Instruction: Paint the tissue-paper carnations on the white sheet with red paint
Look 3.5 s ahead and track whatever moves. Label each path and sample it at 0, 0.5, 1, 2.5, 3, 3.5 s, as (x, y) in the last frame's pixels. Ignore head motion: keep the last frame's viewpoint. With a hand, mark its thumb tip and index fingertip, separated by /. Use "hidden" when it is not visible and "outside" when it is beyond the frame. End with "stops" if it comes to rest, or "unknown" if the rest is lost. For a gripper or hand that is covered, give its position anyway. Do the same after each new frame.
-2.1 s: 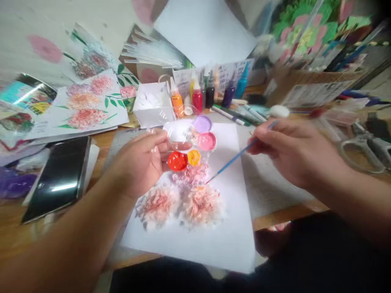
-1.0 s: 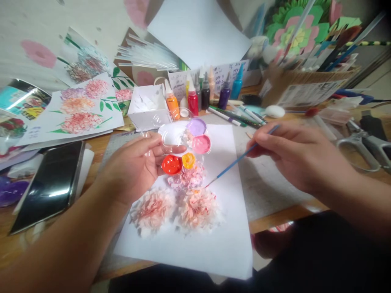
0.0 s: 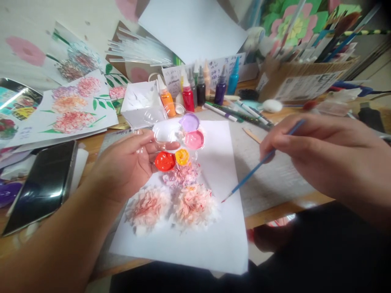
thin blue paintbrush: (261, 163) (266, 158) (259, 164) (249, 156) (252, 154) (261, 167)
right hand: (268, 138)/(267, 152) (273, 131)/(271, 145) (266, 136)/(263, 151) (259, 127)/(256, 144) (262, 123)/(260, 142) (273, 140)/(266, 151)

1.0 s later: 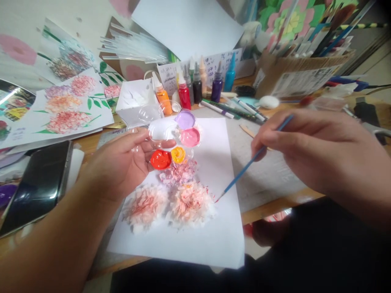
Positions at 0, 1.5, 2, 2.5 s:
thin blue paintbrush: (254, 160) (245, 152) (247, 150) (256, 163)
right hand: (260, 132)/(258, 147) (253, 123)/(251, 140) (256, 119)/(255, 138) (267, 135)/(261, 146)

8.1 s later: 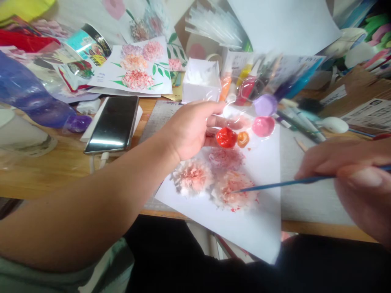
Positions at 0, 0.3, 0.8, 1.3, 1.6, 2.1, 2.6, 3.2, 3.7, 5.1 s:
thin blue paintbrush: hidden hidden (295, 154) (287, 162) (295, 164) (369, 136) (378, 125) (309, 169) (297, 173) (357, 137)
left hand: (228, 106)/(231, 108) (229, 105)/(229, 111) (229, 105)/(227, 107) (228, 105)/(224, 110) (228, 105)/(226, 109) (223, 109)/(218, 113) (224, 111)/(218, 113) (224, 108)/(223, 112) (227, 106)/(224, 112) (222, 108)/(216, 111)

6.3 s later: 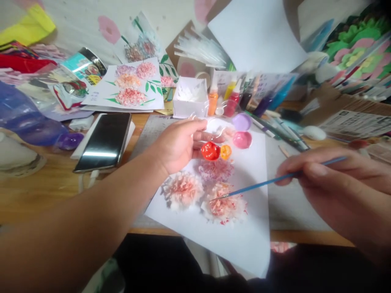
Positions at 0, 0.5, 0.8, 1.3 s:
thin blue paintbrush: (281, 178) (282, 171) (280, 167) (268, 172)
right hand: (306, 170)/(302, 170) (304, 159)/(297, 162) (301, 155)/(296, 159) (293, 160)/(290, 164)

